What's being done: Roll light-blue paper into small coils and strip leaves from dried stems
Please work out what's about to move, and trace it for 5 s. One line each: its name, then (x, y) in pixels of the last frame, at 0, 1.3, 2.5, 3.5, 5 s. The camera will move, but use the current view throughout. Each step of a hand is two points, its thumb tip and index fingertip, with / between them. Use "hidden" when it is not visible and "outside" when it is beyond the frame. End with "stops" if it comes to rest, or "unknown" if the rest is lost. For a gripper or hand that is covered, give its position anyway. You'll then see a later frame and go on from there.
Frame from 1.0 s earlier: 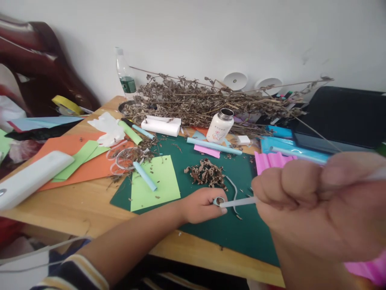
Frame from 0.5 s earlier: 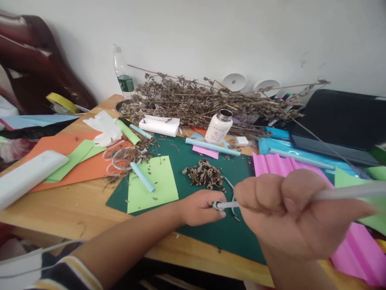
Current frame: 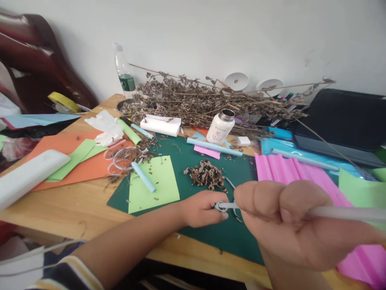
long translucent white stick: (317, 212) (316, 208) (312, 190) (313, 215) (324, 213)
light-blue rolled paper tube: (220, 207) (224, 209) (219, 209) (220, 211) (223, 215)
left hand: (228, 217)/(221, 216) (229, 217)/(227, 220) (226, 216)/(237, 217) (224, 217)/(232, 223) (225, 221)/(227, 226)

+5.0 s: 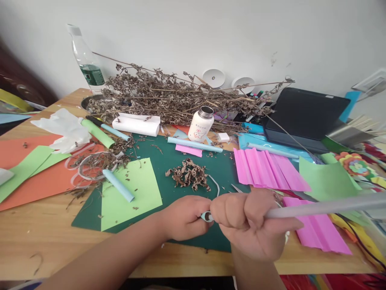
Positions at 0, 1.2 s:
long translucent white stick: (296, 211) (340, 224)
light-blue rolled paper tube: (206, 217) (207, 207)
left hand: (208, 222)/(211, 227) (211, 217)/(206, 218)
right hand: (302, 219)/(260, 229) (380, 227)/(293, 230)

